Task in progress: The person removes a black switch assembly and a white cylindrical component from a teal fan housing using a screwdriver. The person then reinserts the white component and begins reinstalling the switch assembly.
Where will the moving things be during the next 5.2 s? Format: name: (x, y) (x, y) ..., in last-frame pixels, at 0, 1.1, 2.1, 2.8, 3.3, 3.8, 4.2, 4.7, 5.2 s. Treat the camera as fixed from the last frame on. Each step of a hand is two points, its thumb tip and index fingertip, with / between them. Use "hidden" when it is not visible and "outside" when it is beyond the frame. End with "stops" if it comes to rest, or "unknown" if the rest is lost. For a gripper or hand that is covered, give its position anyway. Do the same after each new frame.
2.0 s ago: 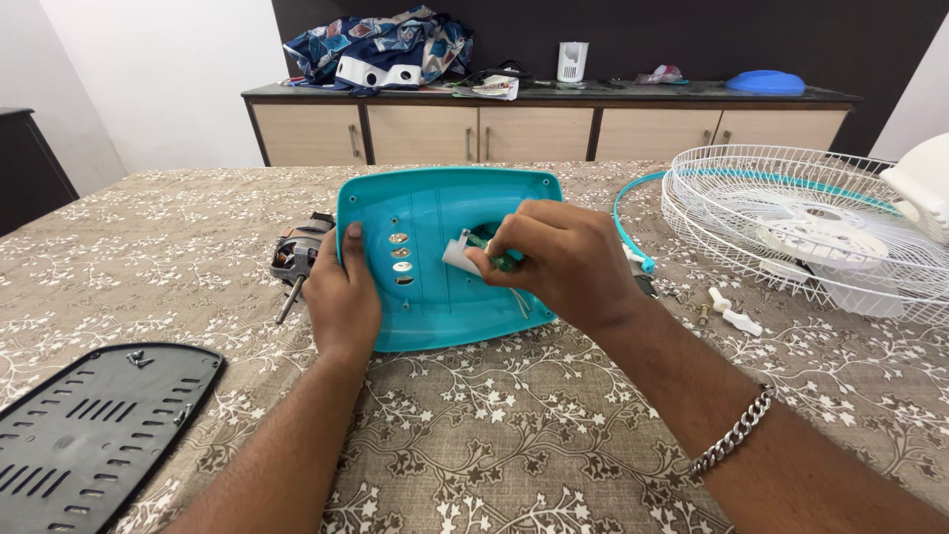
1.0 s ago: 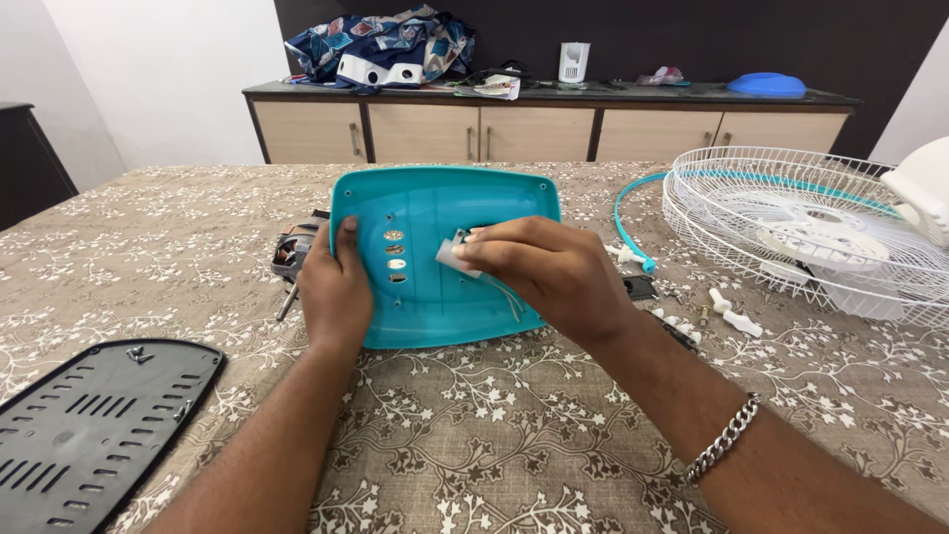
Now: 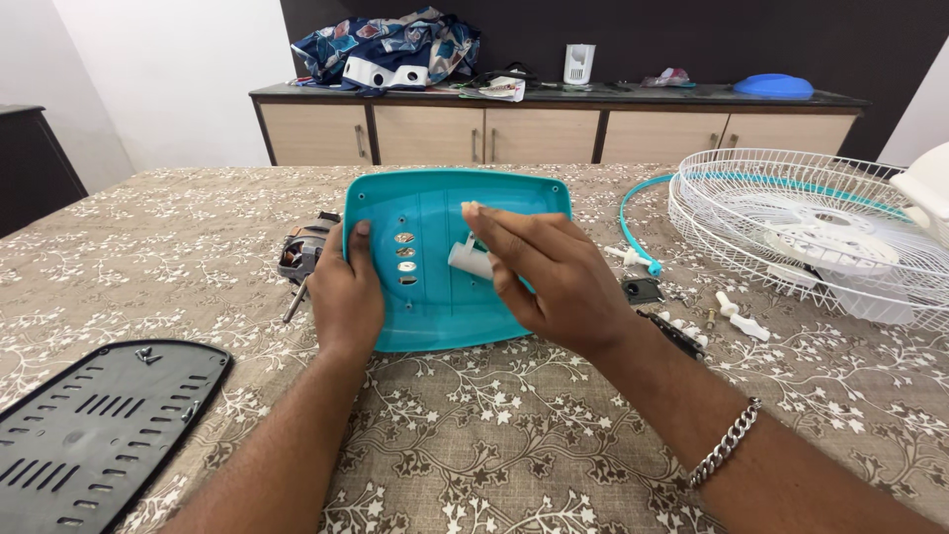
green-handled screwdriver: hidden hidden (502, 228) (467, 319) (473, 321) (661, 241) (677, 288) (604, 171) (461, 234)
black switch assembly with white buttons: (678, 335) (678, 335) (678, 335) (678, 335) (678, 335) (678, 335) (695, 333) (555, 194) (411, 256)
left hand: (361, 220)/(365, 227) (361, 221)/(362, 224) (368, 229)/(366, 235) (144, 402)/(138, 383) (183, 409)/(182, 407) (247, 323)/(236, 330) (381, 283)/(343, 274) (387, 252)/(398, 265) (422, 288)/(401, 265)
right hand: (491, 261)/(467, 213) (475, 282)/(473, 266) (477, 235)/(487, 224) (439, 324)/(457, 326) (440, 328)/(466, 333) (619, 286)/(655, 275) (656, 333)/(660, 309) (557, 187)/(541, 195) (426, 258)/(432, 226)

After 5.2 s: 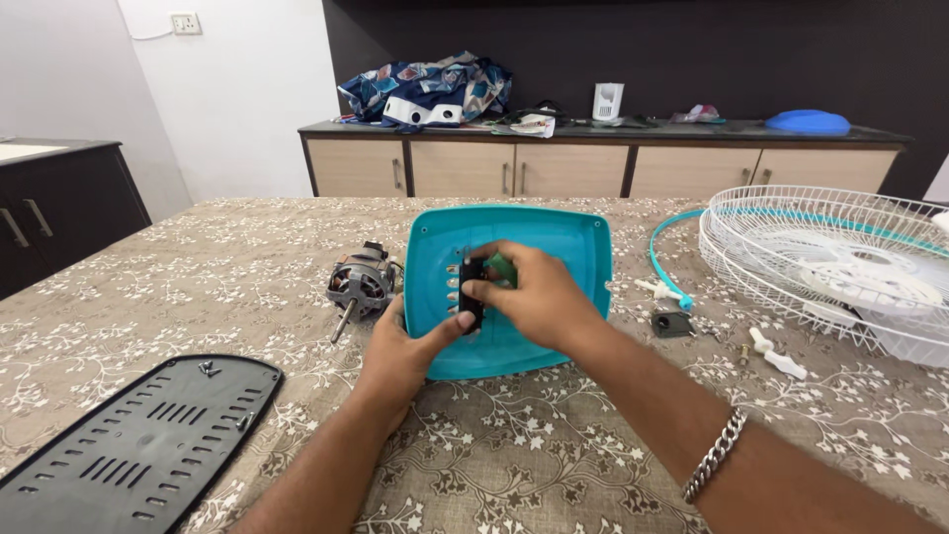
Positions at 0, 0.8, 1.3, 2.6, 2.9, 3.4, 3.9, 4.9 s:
green-handled screwdriver: (503, 268) (496, 283) (488, 297) (492, 296) (493, 296) (496, 278) stops
right hand: (470, 291)/(476, 260) (461, 299)/(479, 279) (453, 311)/(482, 284) (462, 311)/(477, 289) (462, 313)/(477, 291) (449, 290)/(473, 253) (446, 291)/(479, 272) (453, 283)/(459, 246)

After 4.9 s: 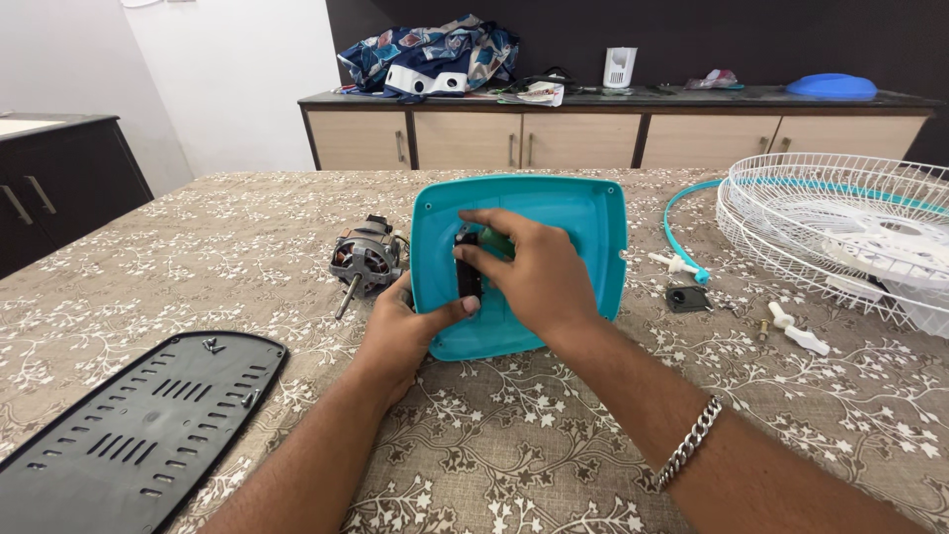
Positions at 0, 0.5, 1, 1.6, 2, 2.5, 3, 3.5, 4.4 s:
green-handled screwdriver: (497, 245) (496, 244) (493, 242) (493, 241) (493, 242) (494, 239) (520, 194) (526, 201) (512, 231)
small metal screw: hidden hidden (242, 398) (248, 389) (270, 340) (304, 266) (452, 203) (467, 211) hidden
left hand: (472, 306)/(460, 273) (449, 275)/(454, 264) (277, 260)/(275, 271) (248, 405)/(246, 389) (245, 393)/(243, 388) (296, 276)/(301, 274) (440, 206)/(436, 193) (461, 226)/(453, 215) (474, 268)/(443, 232)
right hand: (456, 253)/(462, 214) (455, 253)/(475, 224) (453, 251)/(478, 235) (453, 252)/(476, 247) (453, 251)/(479, 248) (451, 254)/(478, 237) (469, 197)/(457, 192) (476, 206)/(467, 216) (481, 240)/(475, 231)

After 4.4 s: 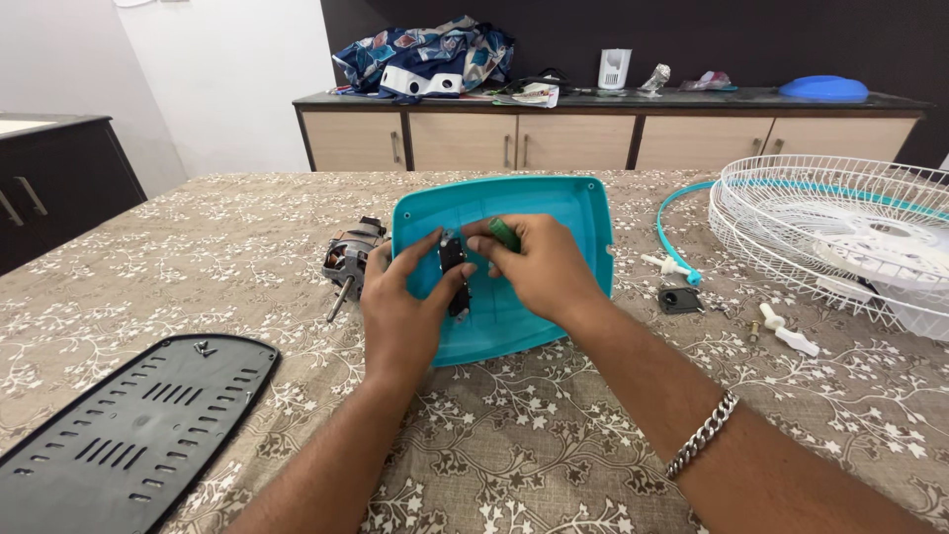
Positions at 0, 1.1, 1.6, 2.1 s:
green-handled screwdriver: (504, 234) (500, 227) (487, 229) (475, 245)
right hand: (473, 244)/(467, 234) (458, 231)/(455, 233) (458, 238)/(462, 236) (452, 242)/(448, 229)

